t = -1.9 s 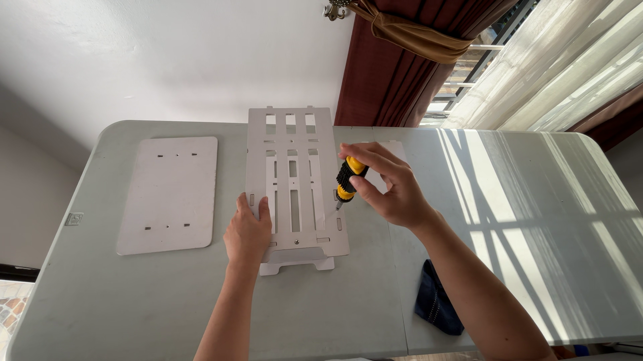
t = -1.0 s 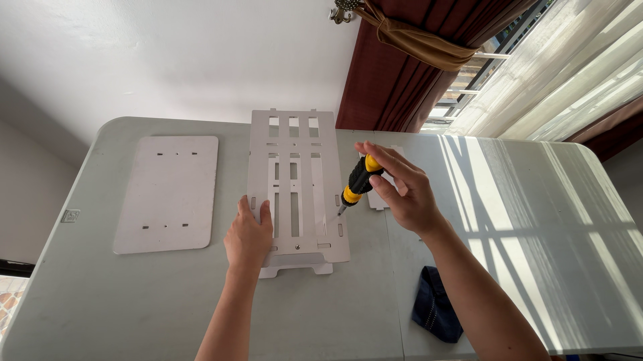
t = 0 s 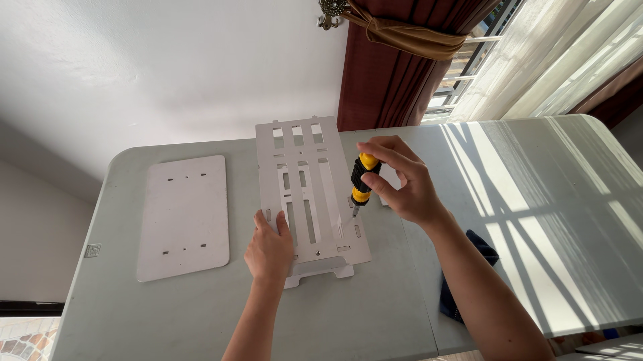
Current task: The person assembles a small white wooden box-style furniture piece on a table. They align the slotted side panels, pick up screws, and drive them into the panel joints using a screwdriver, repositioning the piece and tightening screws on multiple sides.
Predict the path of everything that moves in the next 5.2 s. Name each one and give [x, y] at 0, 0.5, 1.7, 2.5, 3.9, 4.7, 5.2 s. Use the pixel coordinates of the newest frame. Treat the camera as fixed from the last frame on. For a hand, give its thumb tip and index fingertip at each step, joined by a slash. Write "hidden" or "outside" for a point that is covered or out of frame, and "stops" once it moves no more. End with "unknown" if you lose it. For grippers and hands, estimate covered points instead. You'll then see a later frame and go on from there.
yellow and black screwdriver: [363, 183] [362, 185] [367, 189] stops
right hand: [364, 177]/[359, 147] [371, 179]/[366, 145] [364, 190]/[361, 158] [363, 183]/[363, 152] [372, 191]/[372, 162] [384, 183]/[376, 155] [378, 182]/[369, 153]

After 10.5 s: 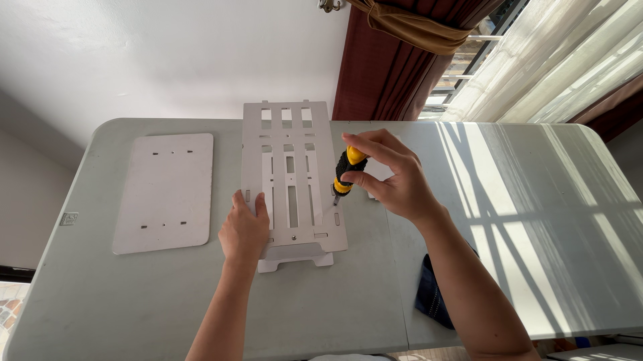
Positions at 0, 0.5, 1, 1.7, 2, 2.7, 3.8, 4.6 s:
right hand: [341, 179]/[340, 135] [349, 170]/[341, 133] [359, 169]/[350, 133] [360, 167]/[350, 134] [357, 169]/[347, 132] [346, 171]/[341, 131] [355, 170]/[345, 135] [339, 170]/[340, 131]

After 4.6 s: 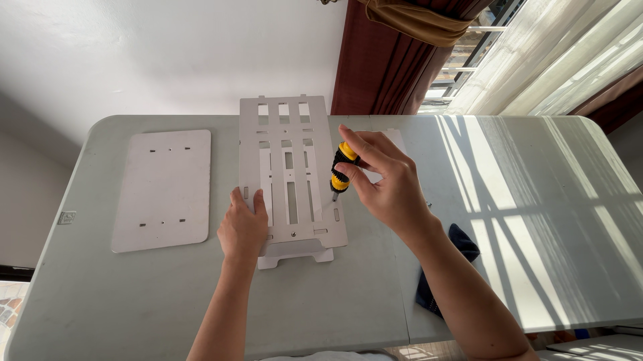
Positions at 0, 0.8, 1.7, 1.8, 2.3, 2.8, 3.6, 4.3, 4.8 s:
yellow and black screwdriver: [342, 171] [344, 169] [342, 167] [342, 168] [322, 169] [275, 184] [386, 188] [375, 214] [379, 221]
left hand: [258, 193]/[238, 193] [259, 193]/[239, 193] [258, 192]/[238, 193] [258, 194]/[238, 194] [257, 195]/[237, 194] [264, 199]/[255, 178] [265, 198]/[255, 180] [263, 195]/[242, 174] [255, 200]/[245, 189]
right hand: [338, 167]/[340, 127] [353, 164]/[348, 128] [337, 164]/[341, 126] [338, 160]/[344, 123] [349, 157]/[349, 143] [294, 208]/[286, 175] [382, 206]/[392, 192] [378, 226]/[382, 212] [361, 186]/[355, 184]

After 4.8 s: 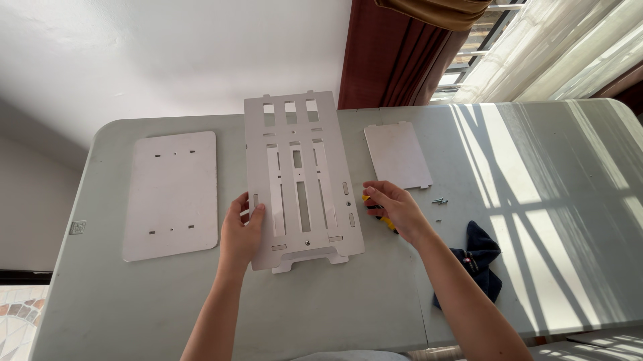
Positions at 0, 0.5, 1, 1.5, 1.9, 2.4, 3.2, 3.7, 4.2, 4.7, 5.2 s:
white slotted box-style furniture assembly: [299, 182] [300, 184] [295, 175] [305, 159] [301, 157] [301, 164] [298, 168] [291, 175] [286, 185] [299, 189] [301, 188]
left hand: [260, 207]/[250, 195] [259, 212]/[267, 215] [259, 224]/[261, 212] [266, 238]/[265, 217] [266, 235]/[261, 222] [267, 232]/[261, 226] [291, 255]/[255, 233] [324, 265]/[279, 229] [297, 258]/[249, 228] [280, 248]/[248, 212] [281, 246]/[254, 221]
right hand: [370, 187]/[363, 185] [347, 206]/[346, 204] [348, 219]/[345, 200] [352, 235]/[351, 206] [346, 227]/[341, 215] [341, 227]/[342, 220] [346, 229]/[347, 215] [330, 249]/[330, 233] [293, 272]/[298, 251] [272, 272]/[276, 249] [371, 192]/[379, 178]

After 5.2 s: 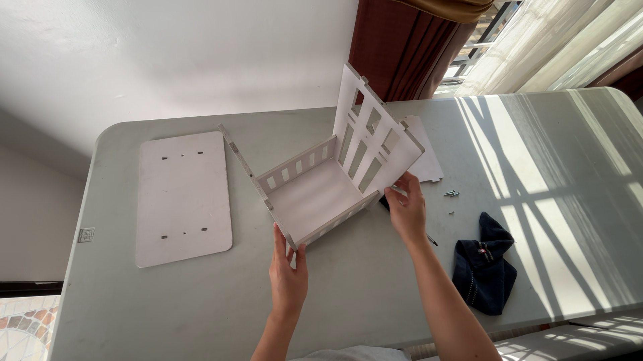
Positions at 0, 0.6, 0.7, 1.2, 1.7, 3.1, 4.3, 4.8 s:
white slotted box-style furniture assembly: [318, 187] [319, 182] [321, 183] [318, 183] [323, 184] [327, 190] [334, 187] [332, 183]
left hand: [301, 245]/[274, 221] [280, 226]/[274, 211] [274, 220]/[272, 211] [257, 183]/[256, 180] [261, 190]/[249, 176] [317, 266]/[314, 262] [295, 228]/[302, 234] [290, 211]/[295, 216]
right hand: [388, 188]/[395, 174] [381, 208]/[381, 189] [379, 218]/[381, 196] [344, 251]/[347, 232] [388, 228]/[391, 221] [387, 237]/[389, 230] [386, 200]/[387, 197] [381, 191]/[382, 189]

